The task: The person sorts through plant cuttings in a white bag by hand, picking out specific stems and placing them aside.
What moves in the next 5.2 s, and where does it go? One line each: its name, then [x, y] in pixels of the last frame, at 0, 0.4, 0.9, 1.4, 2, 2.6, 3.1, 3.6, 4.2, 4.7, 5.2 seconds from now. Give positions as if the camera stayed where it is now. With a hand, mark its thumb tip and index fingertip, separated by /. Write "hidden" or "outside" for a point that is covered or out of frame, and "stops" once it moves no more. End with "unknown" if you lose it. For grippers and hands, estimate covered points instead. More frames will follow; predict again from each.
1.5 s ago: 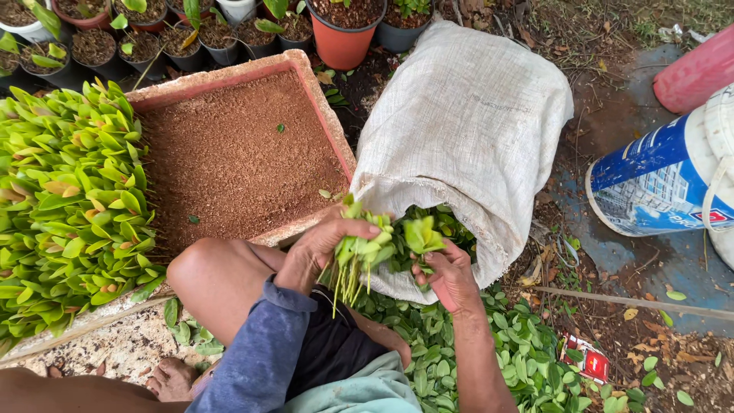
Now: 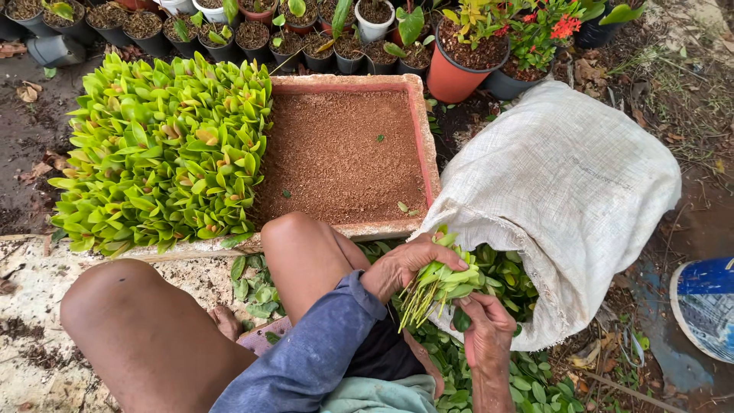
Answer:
bunch of green stem cuttings: [436, 281] [421, 244] [424, 250] [406, 237] [377, 205] [365, 259] [414, 299] [405, 290] stops
single leafy cutting: hidden hidden hidden [514, 199] [522, 195] [514, 197] [496, 239] [443, 233] [447, 234] [442, 234] [442, 231]
left hand: [464, 270]/[465, 275] [434, 222]/[446, 223] [435, 230]/[449, 236] [420, 215]/[418, 206] [381, 174]/[395, 160] [375, 232]/[381, 215] [439, 291]/[445, 270] [427, 287]/[433, 264] [439, 290]/[441, 269] stops
right hand: [462, 301]/[467, 296] [449, 347]/[444, 347] [456, 311]/[449, 307] [509, 223]/[507, 219] [435, 324]/[424, 307] [521, 211]/[523, 208] [477, 251]/[481, 245] [465, 250]/[473, 241] [455, 246]/[459, 242] [453, 245]/[454, 243] [475, 254]/[473, 256]

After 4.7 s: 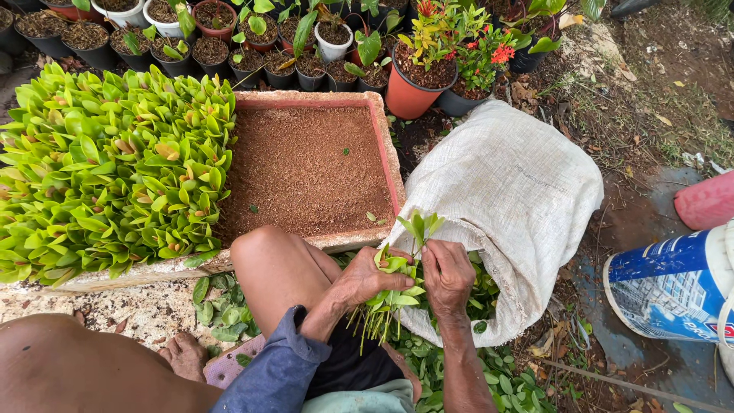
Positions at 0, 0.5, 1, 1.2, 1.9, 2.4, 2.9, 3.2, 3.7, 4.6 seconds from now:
bunch of green stem cuttings: [384, 298] [386, 295] [392, 294] [389, 295] [392, 291] [394, 292] [391, 290] [392, 291] [385, 282] [368, 261]
single leafy cutting: [420, 229] [418, 228] [427, 227] [433, 232] [429, 239] [430, 240] [439, 236] [435, 231] [411, 211] [473, 202]
left hand: [413, 288]/[412, 271] [411, 289]/[412, 268] [415, 288]/[415, 267] [414, 287]/[413, 265] [414, 284]/[414, 260] [415, 281]/[414, 261] [414, 282]/[411, 259] [417, 280]/[412, 258] [415, 268]/[409, 251] [366, 228]/[372, 210]
right hand: [425, 245]/[426, 243] [445, 251]/[443, 253] [424, 241]/[425, 236] [427, 242]/[431, 240] [433, 246]/[434, 245] [432, 250]/[432, 249] [424, 249]/[425, 255] [423, 247]/[423, 250] [436, 280]/[433, 276] [462, 229]/[455, 227]

